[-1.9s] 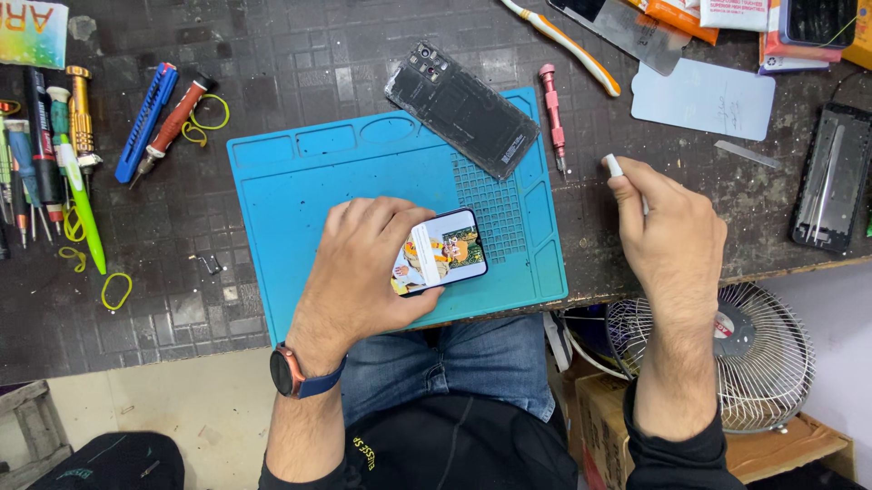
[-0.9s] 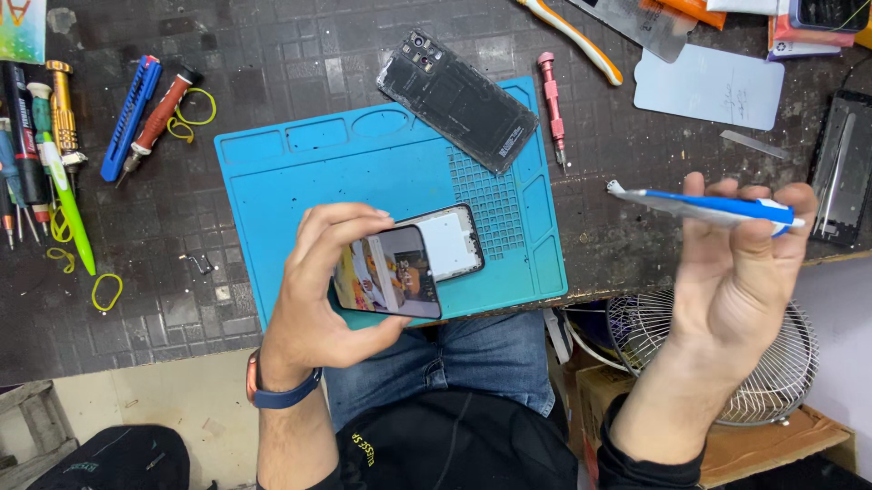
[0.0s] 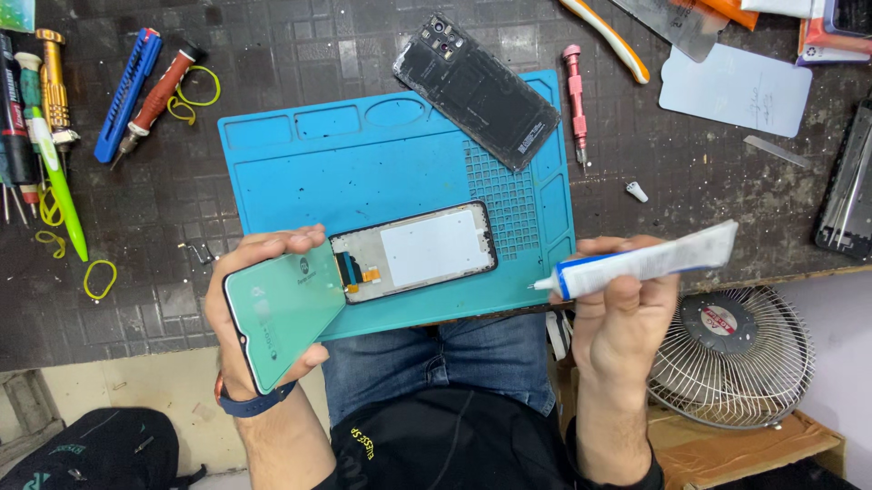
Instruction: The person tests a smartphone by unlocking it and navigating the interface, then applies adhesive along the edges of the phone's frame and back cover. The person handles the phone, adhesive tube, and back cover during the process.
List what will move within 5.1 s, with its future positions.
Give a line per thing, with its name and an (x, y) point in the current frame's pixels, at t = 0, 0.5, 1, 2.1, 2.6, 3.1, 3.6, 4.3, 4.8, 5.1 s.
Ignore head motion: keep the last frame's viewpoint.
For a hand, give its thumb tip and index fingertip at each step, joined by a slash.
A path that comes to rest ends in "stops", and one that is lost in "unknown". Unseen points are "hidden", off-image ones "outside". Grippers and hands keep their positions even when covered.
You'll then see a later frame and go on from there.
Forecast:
blue and white adhesive tube: (643, 263) (521, 256) (435, 268) (411, 272) (419, 273) (431, 270) (445, 267) (480, 261) (491, 260) (499, 258)
right hand: (628, 284)/(622, 254) (553, 253)/(516, 238) (443, 262)/(433, 248) (415, 265)/(405, 255) (425, 264)/(417, 252) (440, 262)/(429, 249) (457, 261)/(447, 245) (494, 254)/(482, 238) (507, 250)/(495, 234) (516, 249)/(506, 233)

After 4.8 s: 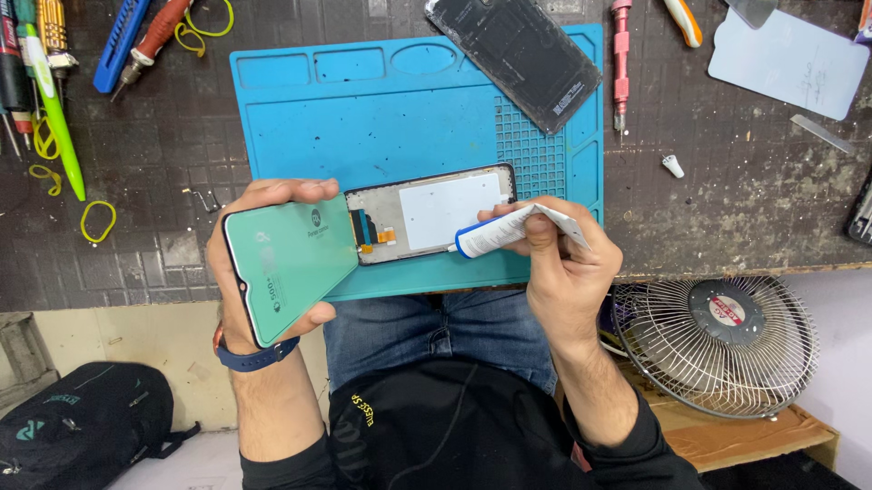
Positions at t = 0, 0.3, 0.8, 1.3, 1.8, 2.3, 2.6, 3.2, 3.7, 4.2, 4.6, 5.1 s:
blue and white adhesive tube: (515, 227) (523, 227) (535, 225) (553, 226) (563, 227) (575, 225) (582, 223) (594, 222) (601, 220) (606, 217) stops
right hand: (534, 218)/(520, 201) (544, 217)/(532, 200) (559, 217)/(546, 200) (574, 218)/(562, 205) (587, 217)/(573, 203) (598, 217)/(586, 201) (607, 216)/(593, 201) (621, 214)/(608, 198) (630, 210)/(612, 197) (634, 211)/(616, 198) (636, 208)/(616, 195) (640, 205)/(620, 193)

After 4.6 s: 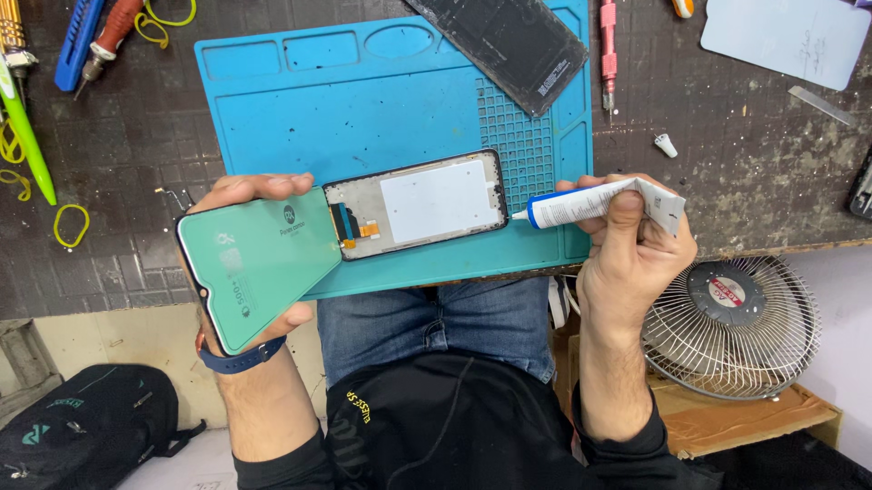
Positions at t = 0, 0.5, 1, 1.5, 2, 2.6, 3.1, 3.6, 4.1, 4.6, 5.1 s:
blue and white adhesive tube: (599, 203) (600, 200) (615, 213) (447, 272) (386, 260) (386, 257) (383, 281) (382, 275) (390, 269) (398, 258) (409, 252)
phone display panel with green backing: (258, 261) (260, 262) (262, 264) (268, 275) (264, 275) (275, 273) (284, 283) (289, 282) (285, 283) (279, 279) (277, 273)
left hand: (319, 320)/(249, 199) (320, 318)/(252, 200) (321, 322)/(255, 198) (328, 329)/(266, 206) (322, 331)/(263, 209) (321, 326)/(265, 193) (314, 334)/(287, 213) (319, 336)/(284, 210) (321, 342)/(272, 205) (318, 339)/(273, 198) (314, 333)/(270, 191)
right hand: (628, 194)/(608, 181) (632, 191)/(612, 178) (641, 224)/(617, 215) (450, 276)/(473, 266) (394, 269)/(393, 241) (398, 259)/(389, 239) (409, 286)/(390, 266) (402, 280)/(388, 261) (406, 270)/(391, 252) (420, 260)/(402, 245) (435, 258)/(415, 236)

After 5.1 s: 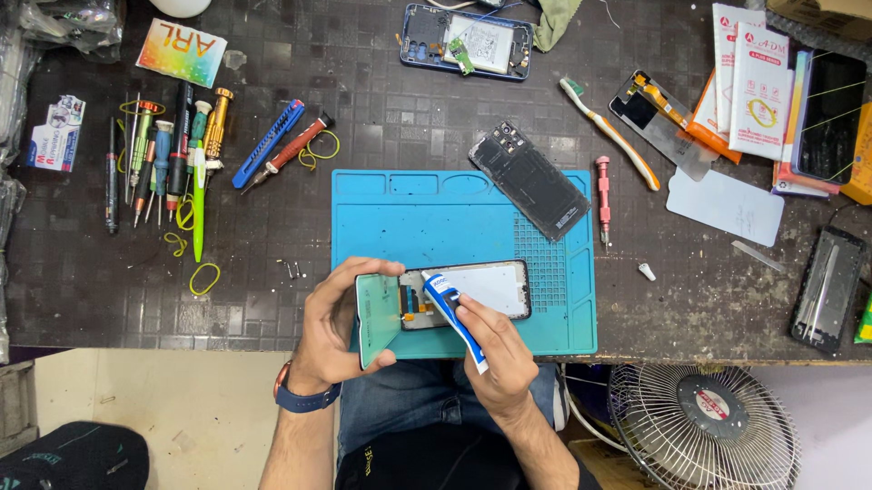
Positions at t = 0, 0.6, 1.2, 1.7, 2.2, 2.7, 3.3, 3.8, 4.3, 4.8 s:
blue and white adhesive tube: (454, 317) (463, 315) (472, 314) (481, 312) (489, 310) (498, 310) (508, 308) (516, 308) (524, 307) (529, 306)
right hand: (468, 325)/(462, 305) (478, 324)/(472, 304) (491, 322)/(482, 302) (499, 322)/(493, 300) (506, 320)/(500, 300) (517, 320)/(511, 300) (524, 317)/(523, 299) (530, 315)/(529, 299) (536, 315)/(536, 298) (543, 317)/(541, 298)

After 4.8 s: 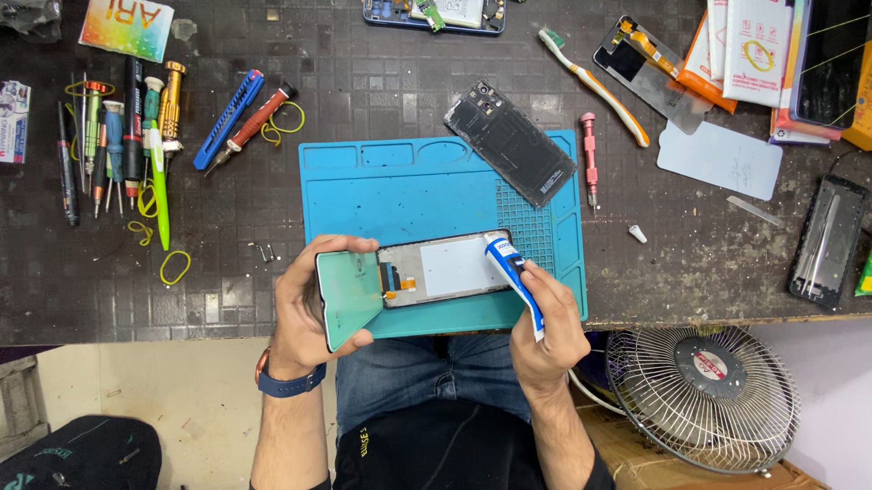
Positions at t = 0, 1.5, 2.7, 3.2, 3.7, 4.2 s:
blue and white adhesive tube: (516, 280) (536, 279) (544, 281) (545, 282) (547, 285) (544, 278)
right hand: (532, 291)/(528, 272) (555, 290)/(551, 269) (564, 294)/(558, 273) stops

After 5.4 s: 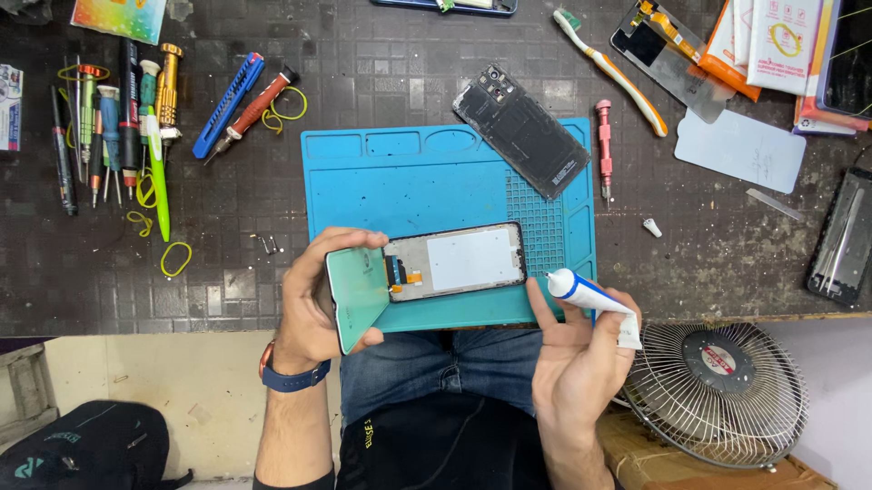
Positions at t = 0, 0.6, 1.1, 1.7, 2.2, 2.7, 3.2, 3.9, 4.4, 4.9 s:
blue and white adhesive tube: (595, 299) (583, 274) (566, 225) (603, 280) (523, 362) (427, 319) (418, 311) stops
phone display panel with green backing: (358, 294) (356, 312) (376, 323) (425, 271) (450, 220) (458, 201) (460, 197) stops
phone frame with white inner plate: (455, 261) (453, 249) (444, 232) (383, 253) stops
left hand: (386, 341)/(366, 238) (393, 360)/(375, 260) (398, 311)/(388, 286) (412, 271)/(417, 257) (436, 222)/(439, 209) (446, 203)/(455, 182) (448, 198)/(455, 178) stops
right hand: (624, 314)/(608, 292) (614, 291)/(599, 270) (598, 240)/(584, 220) (627, 294)/(622, 273) (540, 376)/(545, 352) (427, 328)/(434, 311) (420, 322)/(421, 303) (419, 321)/(420, 301) (421, 317)/(425, 300) (421, 314)/(425, 297)

